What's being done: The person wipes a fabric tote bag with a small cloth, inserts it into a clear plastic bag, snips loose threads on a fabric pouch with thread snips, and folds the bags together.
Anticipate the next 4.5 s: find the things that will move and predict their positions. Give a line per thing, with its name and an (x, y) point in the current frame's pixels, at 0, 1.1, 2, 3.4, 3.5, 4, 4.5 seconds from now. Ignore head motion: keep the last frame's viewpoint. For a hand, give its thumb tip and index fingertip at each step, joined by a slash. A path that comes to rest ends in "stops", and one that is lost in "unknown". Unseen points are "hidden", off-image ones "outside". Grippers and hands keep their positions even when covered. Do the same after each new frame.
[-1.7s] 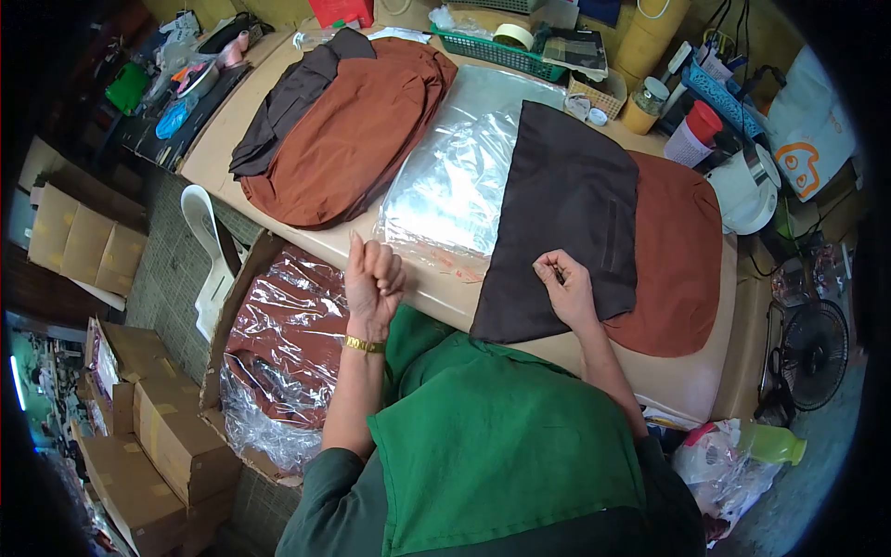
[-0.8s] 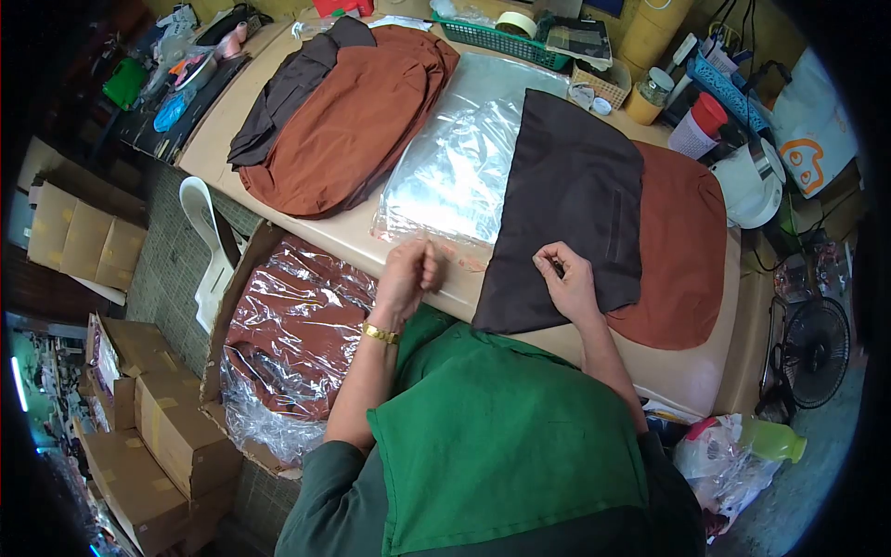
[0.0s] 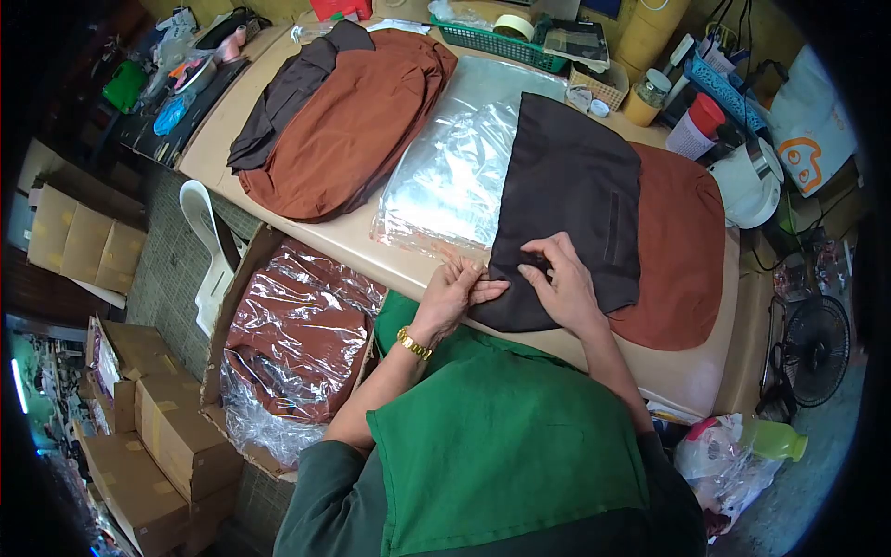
rust-brown tote bag with dark lining: (607, 227) (606, 229) (610, 259) (576, 252) (580, 257) (471, 167) (443, 171)
black thread snips: (535, 259) (497, 271) (576, 238) (612, 138) (603, 136) (602, 144) (602, 144)
left hand: (476, 258)/(485, 274) (475, 260)/(480, 269) (502, 288)/(503, 267) (425, 300)/(431, 294) (423, 315)/(427, 308) (239, 280)/(244, 260) (549, 320)/(533, 318)
right hand: (526, 261)/(534, 249) (503, 278)/(509, 261) (563, 244)/(566, 236) (597, 130)/(596, 142) (589, 133)/(607, 132) outside (620, 197)/(609, 185)

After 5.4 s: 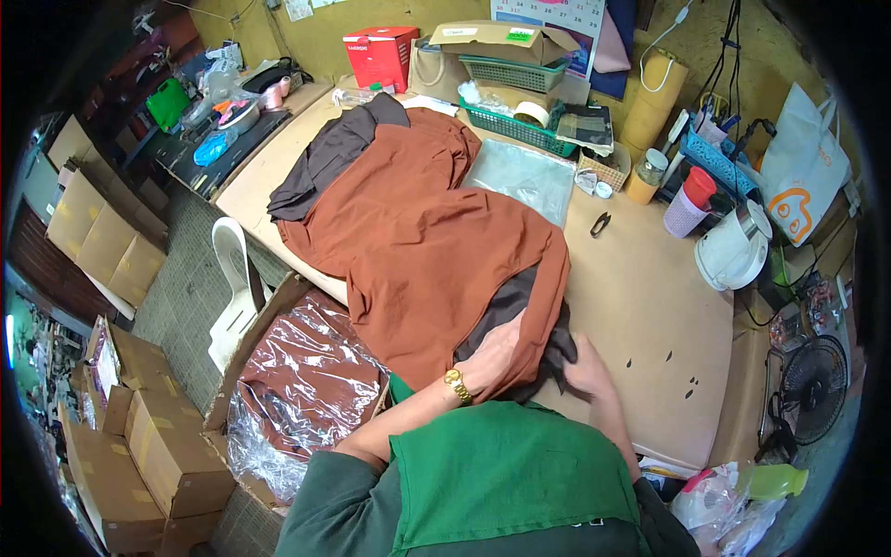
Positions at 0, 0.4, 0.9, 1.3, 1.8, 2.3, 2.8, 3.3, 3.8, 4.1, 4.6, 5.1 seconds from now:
rust-brown tote bag with dark lining: (452, 285) (461, 290) (474, 288) (484, 294) (484, 294) (550, 225) (522, 269) (541, 267) (525, 297) (523, 299) (518, 300) (516, 311)
left hand: (535, 347)/(541, 318) (534, 351)/(541, 343) (554, 344)/(555, 335) (503, 336)/(487, 312) (493, 305)/(492, 302) (560, 393)/(578, 379) (491, 284)/(491, 271) (508, 317)/(497, 302) (516, 337)/(519, 325) (526, 346)/(529, 334) (516, 349)/(528, 324) (519, 357)/(531, 335)
right hand: (552, 352)/(550, 338) (502, 358)/(503, 330) (554, 354)/(564, 324) (558, 362)/(569, 340) (556, 372)/(562, 351) (564, 266)/(570, 243) (572, 280)/(576, 249) (588, 301)/(596, 271) (524, 362)/(529, 340) (511, 379)/(517, 359) (517, 380)/(517, 371) (529, 365)/(539, 347)

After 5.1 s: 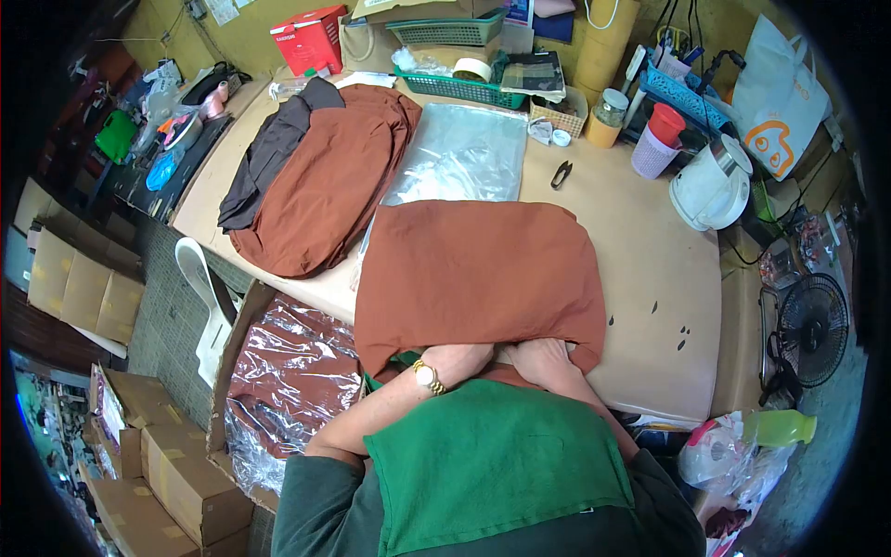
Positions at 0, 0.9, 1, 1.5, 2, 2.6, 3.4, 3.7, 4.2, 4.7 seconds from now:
rust-brown tote bag with dark lining: (480, 281) (479, 290) (489, 288) (495, 298) (518, 242) (521, 242) (531, 245) (532, 249) stops
left hand: (488, 332)/(498, 307) (493, 365)/(497, 336) (512, 361)/(510, 326) (372, 248)/(365, 224) (388, 185)/(370, 173) (433, 279)/(412, 263) (475, 315)/(453, 276) (468, 305)/(447, 275) (480, 312)/(464, 280) (479, 326)/(457, 278)
right hand: (501, 338)/(510, 316) (512, 339)/(518, 304) (521, 327)/(527, 294) (622, 265)/(619, 276) (631, 146)/(629, 146) (569, 300)/(572, 282) (493, 318)/(502, 323) (497, 318)/(502, 325) (488, 317)/(496, 322) (519, 299)/(528, 306)

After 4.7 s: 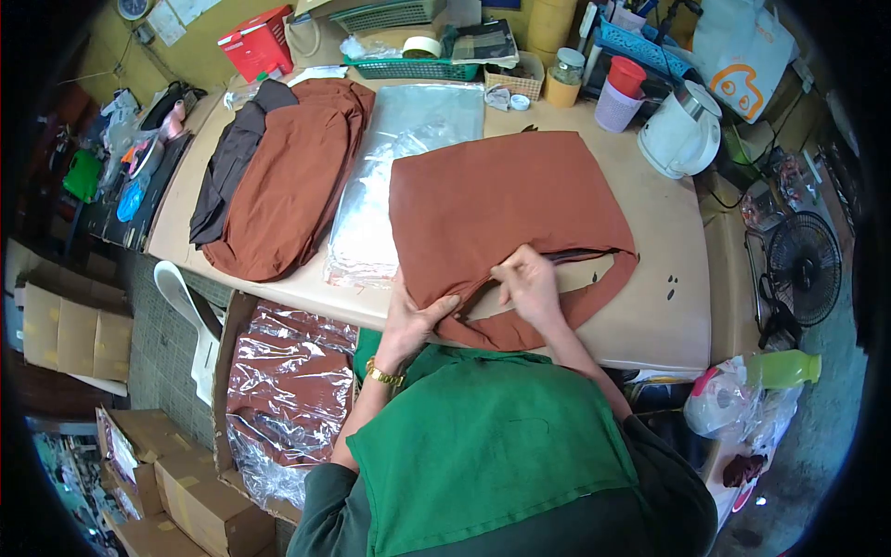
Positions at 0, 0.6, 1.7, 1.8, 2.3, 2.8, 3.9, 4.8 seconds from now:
rust-brown tote bag with dark lining: (505, 217) (473, 202) (450, 200) (449, 199) (449, 203) (448, 201) (445, 200) (462, 195)
left hand: (456, 299)/(428, 254) (342, 271)/(290, 242) (513, 260)/(491, 274) (512, 258)/(489, 273) (512, 286)/(480, 283) (515, 255)/(497, 251) (500, 240)/(481, 258) (482, 281)/(462, 282)
right hand: (494, 267)/(505, 272) (582, 236)/(594, 226) (547, 250)/(527, 274) (548, 245)/(528, 263) (523, 244)/(519, 245) (525, 257)/(499, 256) (520, 259)/(505, 259) (556, 218)/(537, 217)

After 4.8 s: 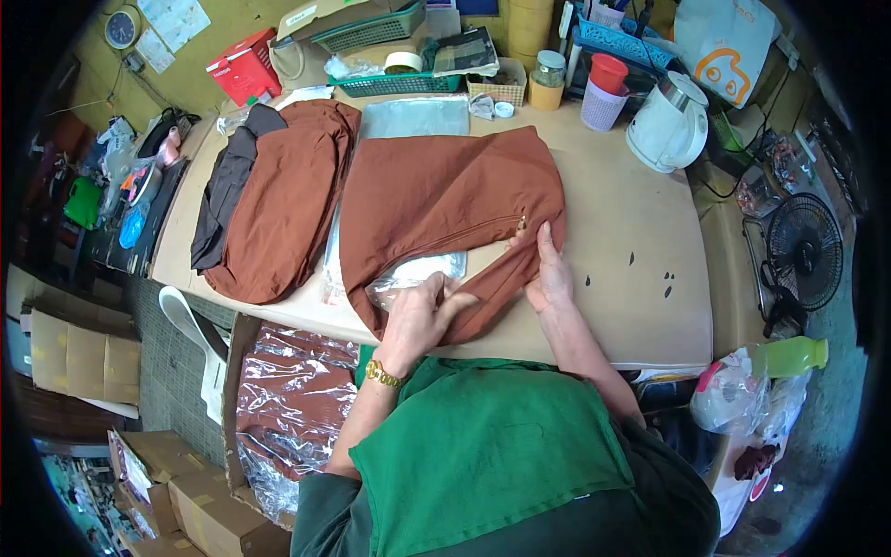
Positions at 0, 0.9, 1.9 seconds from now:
rust-brown tote bag with dark lining: (448, 209) (461, 213) (470, 210)
left hand: (469, 294)/(451, 295) (468, 283)/(449, 291) (436, 308)/(425, 295)
right hand: (543, 225)/(525, 225) (490, 269)/(475, 262) (545, 270)/(548, 266)

